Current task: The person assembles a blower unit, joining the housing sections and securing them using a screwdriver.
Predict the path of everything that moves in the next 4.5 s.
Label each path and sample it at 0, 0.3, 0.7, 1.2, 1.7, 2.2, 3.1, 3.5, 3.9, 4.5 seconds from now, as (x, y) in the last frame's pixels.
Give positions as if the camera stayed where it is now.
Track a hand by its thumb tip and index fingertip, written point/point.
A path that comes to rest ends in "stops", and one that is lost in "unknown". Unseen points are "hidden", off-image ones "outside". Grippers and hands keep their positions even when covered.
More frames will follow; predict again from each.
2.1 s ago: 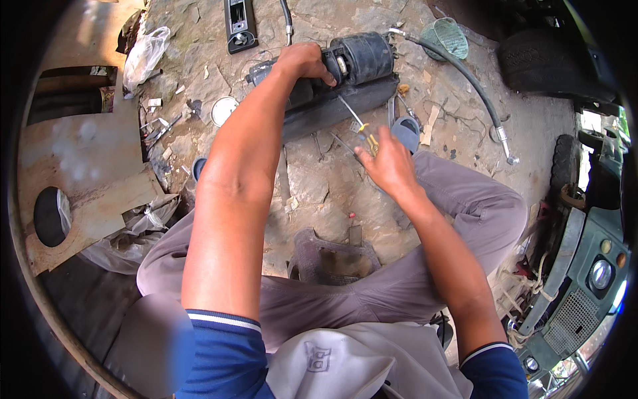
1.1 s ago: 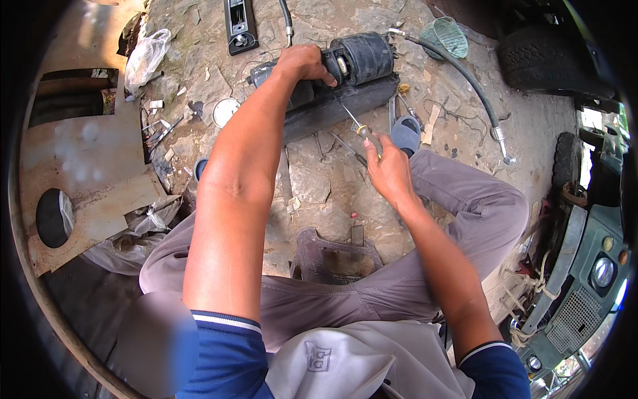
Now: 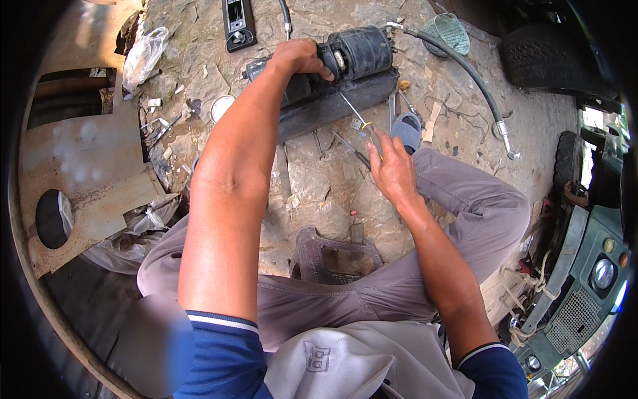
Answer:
right hand: (372, 147)/(378, 131) (373, 145)/(378, 130) (377, 142)/(378, 136) (372, 142)/(377, 132) (366, 134)/(373, 134) (361, 139)/(378, 133) (368, 129)/(363, 141) (367, 133)/(366, 142) (360, 140)/(376, 129) (360, 143)/(377, 137)

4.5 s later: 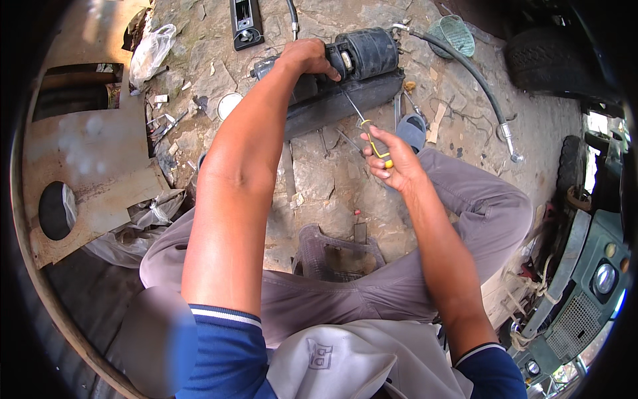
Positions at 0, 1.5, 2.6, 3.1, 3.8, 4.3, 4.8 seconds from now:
yellow and black handled screwdriver: (367, 126) (368, 121) (360, 124) (368, 140) (370, 136) (364, 121) (364, 124)
left hand: (338, 81)/(315, 61) (337, 81)/(314, 60) (338, 75)/(314, 55) (350, 81)/(322, 74) (309, 95)/(292, 61) (300, 107)/(285, 51) (299, 106)/(284, 50)
right hand: (365, 141)/(382, 136) (363, 141)/(385, 126) (362, 139)/(366, 143) (375, 144)/(368, 152) (376, 140)/(366, 144) (363, 134)/(373, 136) (370, 131)/(371, 135)

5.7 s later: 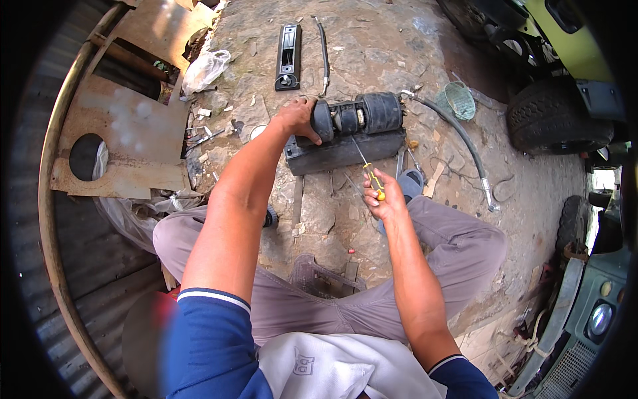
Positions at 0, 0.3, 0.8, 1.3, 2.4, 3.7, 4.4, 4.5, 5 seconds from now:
right hand: (376, 169)/(367, 175) (378, 169)/(366, 174) (367, 179)/(374, 180) (370, 178)/(378, 179) (324, 222)/(335, 216) (282, 154)/(290, 145) (285, 147)/(289, 148) (285, 146)/(289, 147) (284, 144)/(288, 138)

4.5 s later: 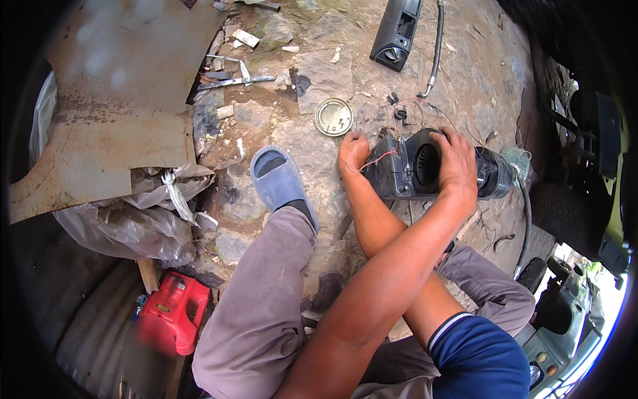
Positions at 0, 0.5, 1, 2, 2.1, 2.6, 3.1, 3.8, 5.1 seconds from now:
small metal screw: hidden (356, 130) (353, 130) hidden hidden (436, 202) (449, 176) (444, 170) (443, 173)
right hand: (350, 133)/(352, 135) (352, 132)/(358, 125) (348, 132)/(354, 123) (344, 152)/(349, 143) (345, 180)/(348, 169) (432, 206)/(431, 203) (448, 176)/(446, 178) (444, 170)/(442, 171) (440, 173)/(442, 174)

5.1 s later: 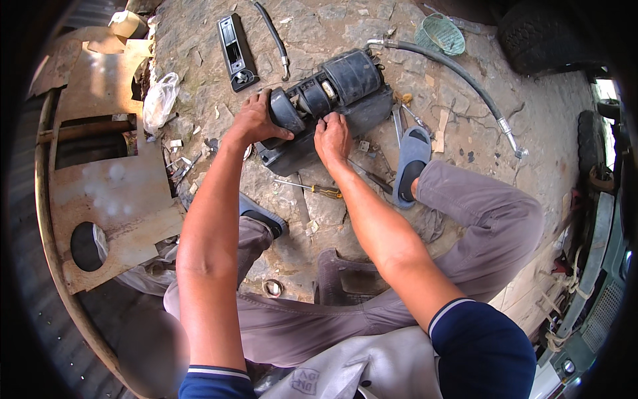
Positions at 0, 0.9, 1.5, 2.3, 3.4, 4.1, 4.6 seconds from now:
yellow and black handled screwdriver: (311, 188) (312, 190) (338, 186) (359, 162) (349, 167) stops
right hand: (319, 121)/(326, 119) (330, 199)/(332, 188) (352, 201)/(363, 186) (370, 182)/(380, 169) (353, 182)/(364, 174) (344, 179)/(349, 177) (343, 179)/(346, 177)

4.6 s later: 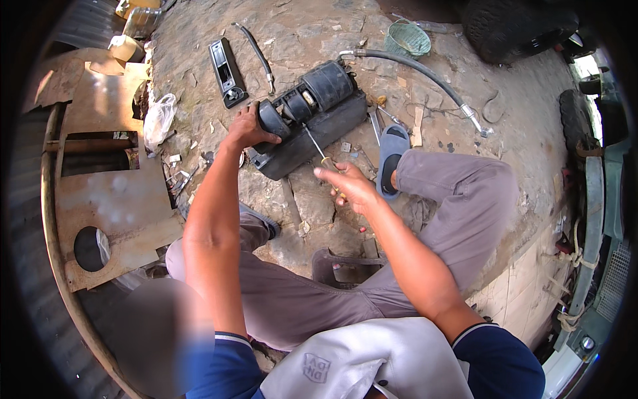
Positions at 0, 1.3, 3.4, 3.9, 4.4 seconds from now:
right hand: (325, 169)/(329, 169) (335, 166)/(339, 170) (340, 173)/(347, 161) (330, 175)/(337, 164) (343, 157)/(342, 160)

